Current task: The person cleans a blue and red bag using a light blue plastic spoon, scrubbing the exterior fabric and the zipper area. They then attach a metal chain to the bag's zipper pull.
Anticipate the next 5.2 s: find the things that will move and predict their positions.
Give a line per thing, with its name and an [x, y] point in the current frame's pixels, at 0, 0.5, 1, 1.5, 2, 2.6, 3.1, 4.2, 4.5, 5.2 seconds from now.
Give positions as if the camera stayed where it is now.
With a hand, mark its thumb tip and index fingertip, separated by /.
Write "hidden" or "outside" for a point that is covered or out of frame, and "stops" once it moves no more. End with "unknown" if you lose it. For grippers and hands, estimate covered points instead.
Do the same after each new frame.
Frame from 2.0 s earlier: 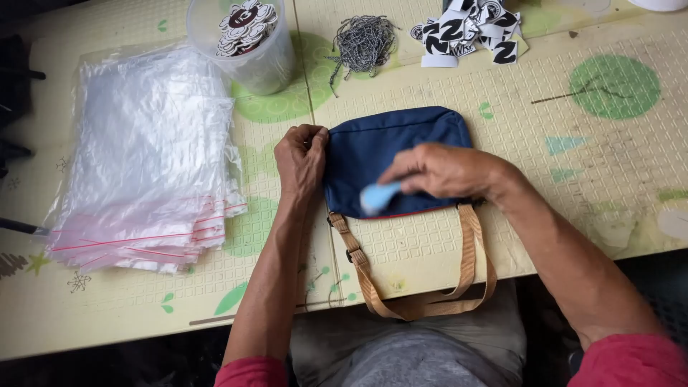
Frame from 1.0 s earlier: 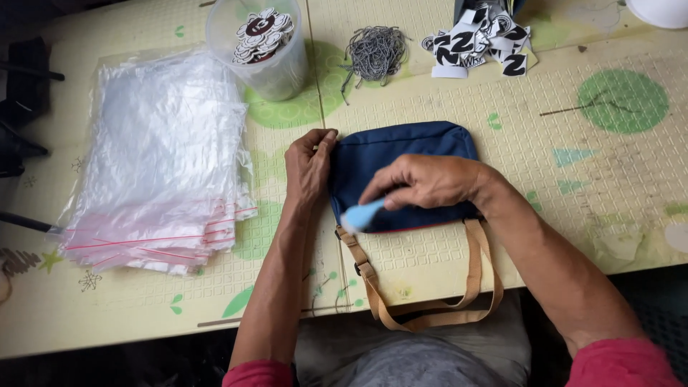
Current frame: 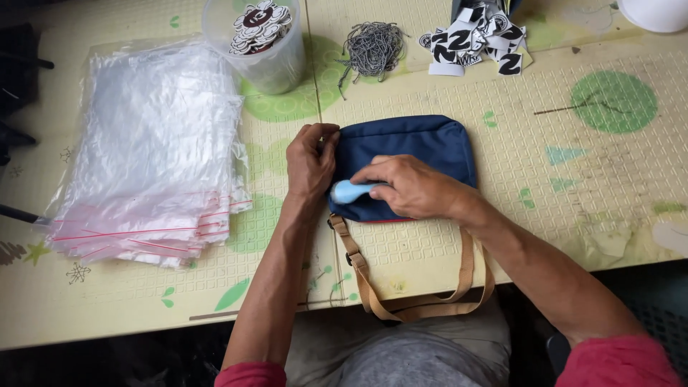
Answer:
light blue spoon-shaped brush: [358, 190] [453, 152] [474, 133] [469, 141] [454, 128] [366, 246] [529, 189] [453, 198] [461, 208] [402, 200]
left hand: [335, 135]/[338, 130] [338, 134]/[339, 129] [334, 132]/[339, 128] [337, 133]/[340, 129] [328, 126]/[333, 119] [336, 128]/[329, 118] [336, 131]/[340, 123] [392, 174]/[383, 183] [389, 168]/[368, 175] [383, 164]/[375, 179]
right hand: [368, 192]/[353, 185] [470, 164]/[450, 148] [497, 141]/[472, 122] [485, 147]/[467, 136] [467, 138]/[454, 122] [379, 240]/[360, 244] [553, 202]/[527, 178] [463, 217]/[449, 203] [474, 228]/[469, 208] [417, 224]/[403, 211]

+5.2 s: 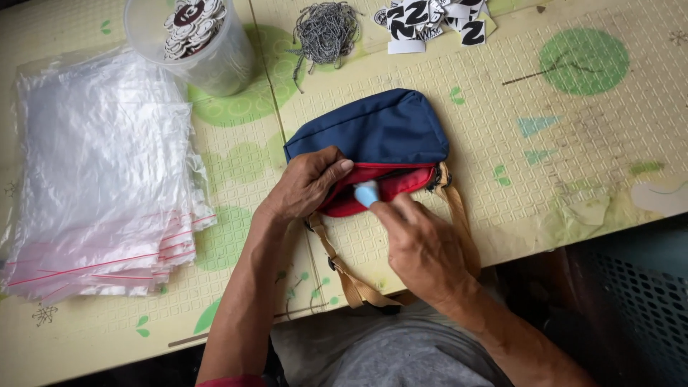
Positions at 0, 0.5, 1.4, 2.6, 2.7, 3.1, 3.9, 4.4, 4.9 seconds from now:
light blue spoon-shaped brush: [371, 198] [480, 192] [506, 196] [523, 180] [512, 178] [453, 172] [445, 178] [474, 162] [325, 229]
left hand: [347, 161]/[341, 177] [357, 171]/[348, 183] [441, 162]/[442, 158] [442, 192]/[439, 177] [439, 187]/[431, 173] [431, 182]/[432, 166] [427, 180]/[429, 164] [399, 192]/[401, 167] [320, 249]/[301, 224]
right hand: [389, 221]/[373, 210] [486, 208]/[488, 195] [522, 209]/[503, 195] [533, 204]/[530, 178] [527, 197]/[523, 166] [479, 189]/[454, 170] [468, 194]/[444, 179] [489, 184]/[476, 156] [346, 234]/[323, 223]

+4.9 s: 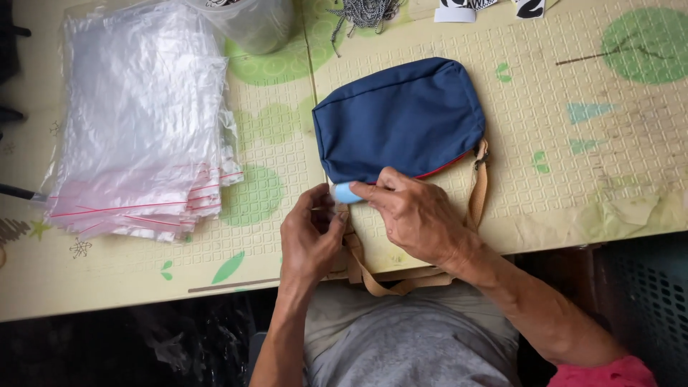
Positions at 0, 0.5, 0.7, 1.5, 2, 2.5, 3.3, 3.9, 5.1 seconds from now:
navy and red bag with tan strap: [399, 120] [394, 122] [398, 119] [400, 120] [403, 116] [409, 117] [408, 118] [410, 116] [509, 88]
light blue spoon-shaped brush: [350, 193] [395, 155] [415, 135] [364, 176] [365, 184] [367, 244] [386, 224] [389, 286] [584, 125]
left hand: [343, 214]/[326, 188] [342, 199]/[337, 182] [326, 192]/[342, 178] [357, 194]/[333, 185] [354, 199]/[345, 170] [338, 202]/[345, 169] [354, 234]/[334, 201] [346, 234]/[333, 204] [513, 133]/[487, 130]
right hand: [372, 200]/[350, 187] [410, 174]/[392, 148] [429, 153]/[417, 131] [398, 176]/[362, 164] [399, 190]/[359, 176] [389, 242]/[358, 240] [406, 228]/[377, 215] [406, 280]/[370, 276] [567, 150]/[537, 152]

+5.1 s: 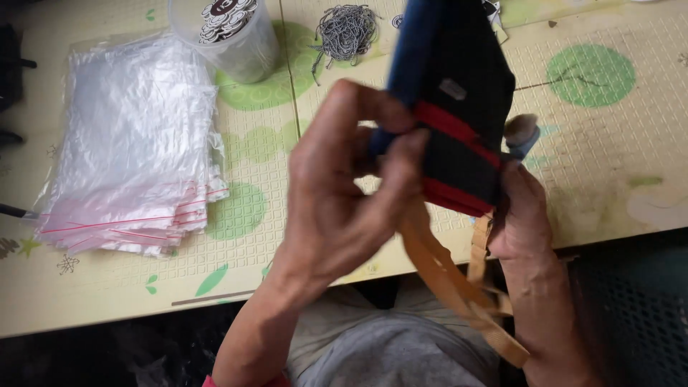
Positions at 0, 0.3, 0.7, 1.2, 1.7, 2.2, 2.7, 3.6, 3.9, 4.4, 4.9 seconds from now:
navy and red bag with tan strap: [446, 108] [392, 142] [378, 151] [378, 156] [382, 157] stops
light blue spoon-shaped brush: [521, 140] [484, 117] [378, 129] [341, 140] [437, 111] [430, 95] [384, 151] [346, 177] [349, 165] [401, 148] [437, 166]
left hand: [417, 135]/[399, 133] [330, 170]/[314, 172] [331, 175]/[303, 171] [302, 165]/[303, 158] [321, 165]/[314, 145] [318, 156]/[314, 137] [317, 150]/[312, 135] [308, 146]/[313, 136] stops
right hand: [510, 161]/[487, 164] [459, 131]/[479, 137] [380, 147]/[386, 137] [357, 142]/[353, 149] [449, 115]/[447, 105] [438, 101]/[427, 78] [401, 157]/[384, 154] [364, 175]/[342, 176] [361, 165]/[346, 163] [421, 151]/[399, 138] [471, 168]/[439, 162]

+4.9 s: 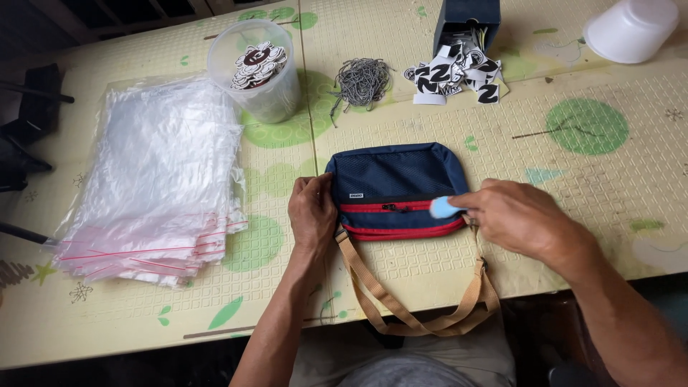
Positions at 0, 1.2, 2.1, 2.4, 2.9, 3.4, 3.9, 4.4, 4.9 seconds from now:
light blue spoon-shaped brush: [449, 206] [404, 203] [496, 171] [480, 171] [479, 172] [478, 172] [477, 171] [482, 168] [371, 198]
left hand: [327, 183]/[330, 173] [327, 184]/[331, 172] [326, 183]/[329, 173] [326, 184]/[331, 174] [325, 184]/[331, 174] [325, 184]/[330, 174] [341, 186]/[331, 175] [339, 194]/[330, 175] [325, 186]/[331, 173]
right hand: [483, 210]/[451, 202] [428, 212]/[406, 196] [509, 189]/[504, 164] [492, 187]/[485, 166] [490, 188]/[484, 167] [490, 188]/[483, 168] [490, 188]/[482, 167] [493, 183]/[487, 159] [395, 209]/[374, 195]

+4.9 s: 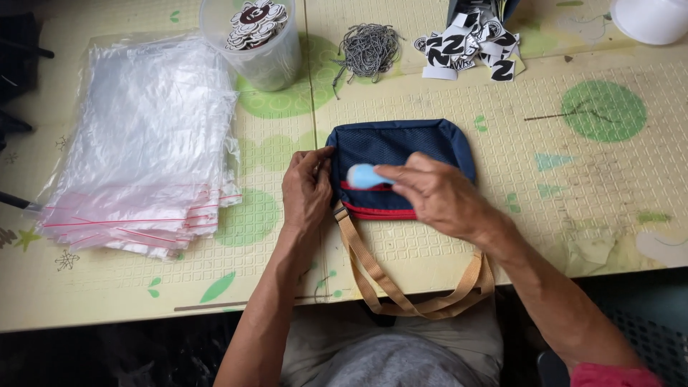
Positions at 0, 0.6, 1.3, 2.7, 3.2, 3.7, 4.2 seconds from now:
light blue spoon-shaped brush: [374, 177] [346, 135] [467, 173] [446, 198] [421, 204] [441, 208] [466, 192]
left hand: [325, 162]/[331, 148] [325, 162]/[324, 144] [324, 168]/[334, 144] [350, 171]/[335, 148] stops
right hand: [398, 190]/[377, 174] [363, 142]/[344, 130] [491, 181]/[466, 165] [467, 208]/[453, 202] [441, 213]/[433, 214] [461, 216]/[435, 198] [491, 206]/[468, 186]

